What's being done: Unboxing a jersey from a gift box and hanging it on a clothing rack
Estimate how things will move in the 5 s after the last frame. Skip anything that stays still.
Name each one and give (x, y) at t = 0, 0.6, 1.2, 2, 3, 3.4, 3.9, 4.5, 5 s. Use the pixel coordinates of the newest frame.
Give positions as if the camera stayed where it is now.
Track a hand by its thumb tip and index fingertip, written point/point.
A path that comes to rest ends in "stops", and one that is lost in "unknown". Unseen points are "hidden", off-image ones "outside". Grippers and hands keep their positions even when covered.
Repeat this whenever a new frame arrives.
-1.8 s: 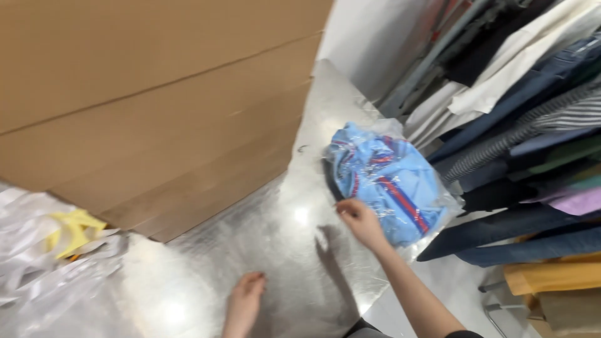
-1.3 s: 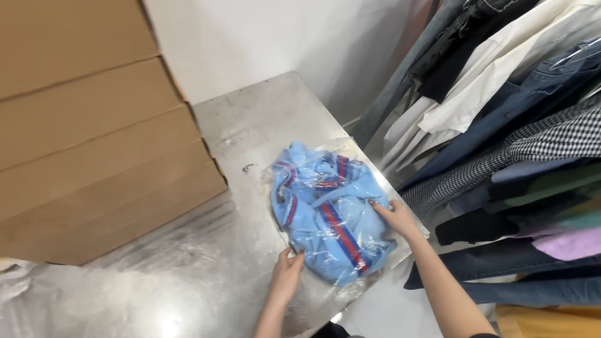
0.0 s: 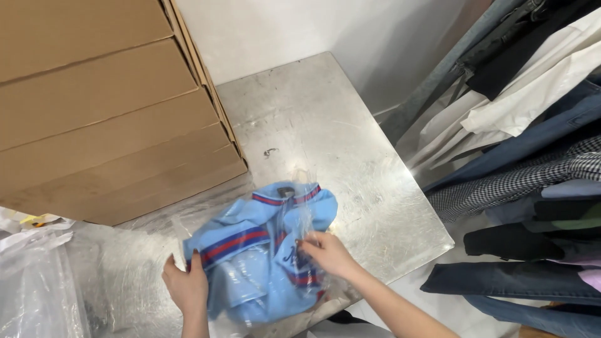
light blue baseball jersey: (263, 253) (260, 255) (257, 254) (258, 259) (264, 267) (269, 258) (330, 201) (355, 193) (357, 191)
clear plastic bag: (255, 255) (262, 258) (258, 258) (260, 262) (268, 272) (247, 271) (209, 276) (183, 279) (191, 284)
left hand: (197, 253)/(175, 258) (210, 254)/(183, 250) (207, 250)/(177, 251) (182, 250)/(191, 264) (166, 257)/(176, 267) (147, 280)/(157, 278) (91, 298)/(101, 301) (85, 312)/(31, 331) (119, 318)/(88, 319)
right hand: (303, 243)/(300, 249) (364, 216)/(364, 222) (300, 234)/(305, 193) (283, 232)/(284, 213) (312, 229)/(322, 220) (335, 219)/(349, 220) (394, 187)/(402, 188) (359, 172)/(382, 153) (280, 203)/(285, 183)

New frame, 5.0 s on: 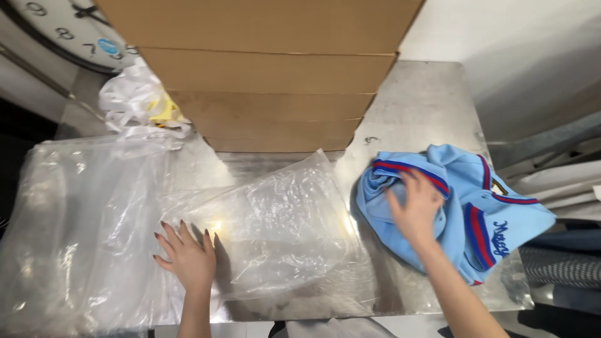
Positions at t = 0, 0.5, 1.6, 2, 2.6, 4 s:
light blue baseball jersey: (446, 211) (446, 211) (446, 211) (446, 211) (446, 211) (392, 222)
clear plastic bag: (263, 233) (257, 243) (74, 254) (92, 251) (139, 228) (139, 228)
left hand: (204, 235)/(182, 224) (166, 253)/(152, 259) outside (167, 260)/(122, 241) (189, 226)/(183, 206) (296, 199)/(293, 205)
right hand: (386, 194)/(398, 176) (315, 207)/(331, 195) (86, 228)/(75, 187) (141, 234)/(143, 203) (394, 213)/(398, 201) (502, 225)/(495, 216)

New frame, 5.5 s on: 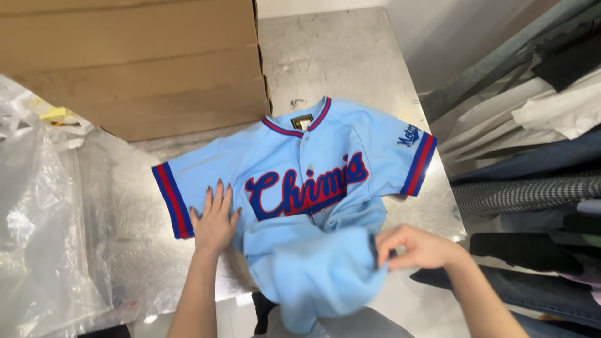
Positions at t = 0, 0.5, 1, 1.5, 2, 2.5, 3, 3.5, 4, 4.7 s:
light blue baseball jersey: (305, 197) (302, 227) (307, 230) (316, 217) (331, 217) (321, 222) (316, 225) (312, 216) (312, 211) (305, 208)
left hand: (238, 208)/(230, 187) (256, 228)/(241, 207) (274, 266)/(251, 242) (252, 260)/(242, 273) (256, 263)/(251, 281) (199, 251)/(196, 257) (198, 255)/(196, 271) (252, 205)/(229, 186) (266, 183)/(240, 164) (278, 149)/(267, 134)
right hand: (380, 269)/(380, 268) (380, 269)/(390, 246) (400, 242)/(403, 238) (409, 226)/(401, 232) (421, 216)/(413, 224) (432, 201)/(438, 221) (424, 222)/(432, 229) (332, 184)/(340, 158) (348, 163)/(358, 140) (326, 144)/(336, 129)

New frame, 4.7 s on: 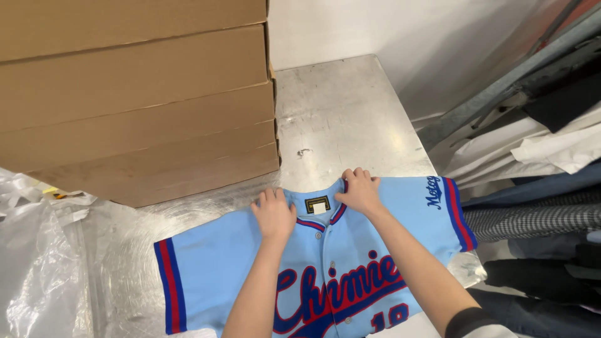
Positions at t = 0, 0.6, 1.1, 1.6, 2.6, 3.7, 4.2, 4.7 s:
light blue baseball jersey: (324, 268) (366, 279) (426, 321) outside outside outside outside outside
left hand: (291, 207)/(279, 193) (282, 234)/(287, 233) unknown
right hand: (337, 197)/(345, 182) (370, 237)/(372, 229) (460, 316)/(445, 302) outside outside outside unknown

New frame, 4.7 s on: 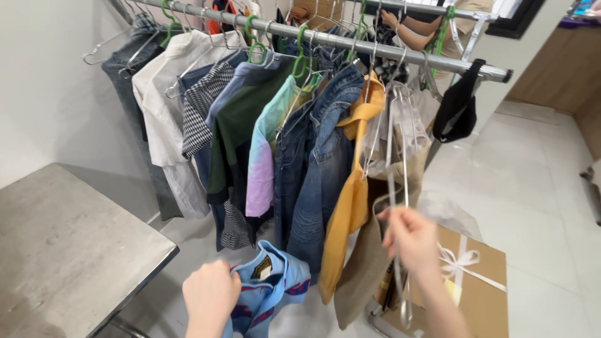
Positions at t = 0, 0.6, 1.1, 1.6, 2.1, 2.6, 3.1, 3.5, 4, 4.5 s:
light blue baseball jersey: (268, 289) outside outside outside outside outside outside outside outside (178, 337)
silver metal hanger: (398, 230) (329, 333) (293, 326) (242, 291) (185, 302) (180, 307) (142, 328) outside outside (168, 303)
left hand: (230, 274)/(223, 281) (185, 303)/(185, 307) (103, 332)/(104, 336) (88, 327)/(91, 330) (149, 303)/(152, 303) (153, 324)/(150, 325) outside outside outside (151, 327)/(150, 330)
right hand: (392, 214)/(378, 221) outside outside (270, 296)/(268, 298) (209, 296)/(205, 305) (230, 270)/(219, 279) (211, 302)/(210, 291) (229, 270)/(238, 280) (237, 244)/(243, 258) (174, 331)/(198, 336)

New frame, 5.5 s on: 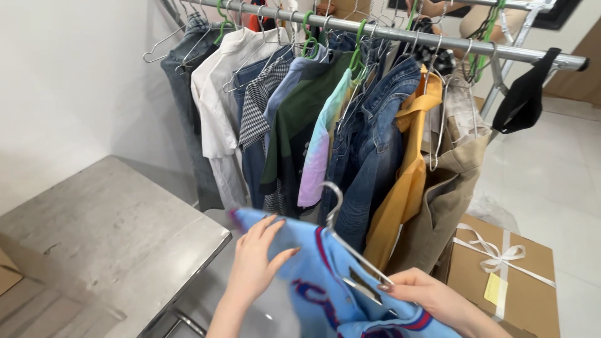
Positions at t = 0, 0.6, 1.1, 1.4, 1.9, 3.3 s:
light blue baseball jersey: (333, 286) (309, 226) (263, 203) (283, 164) (293, 148) (294, 118)
silver metal hanger: (333, 239) (336, 160) (291, 118) (303, 111) (305, 135) (322, 51)
pastel tie-dye shirt on a green hanger: (327, 136) (327, 136) (327, 136) (327, 136) (338, 91) (332, 72)
left hand: (293, 250)/(284, 226) (259, 224)/(258, 218) (256, 153)/(257, 155) (281, 93)/(278, 92) (343, 100)/(328, 98) (289, 86)/(284, 94)
right hand: (379, 290)/(374, 307) (324, 185)/(321, 205) (280, 148)/(277, 156) (292, 143)/(298, 156) (287, 164)/(289, 178) (309, 72)/(315, 86)

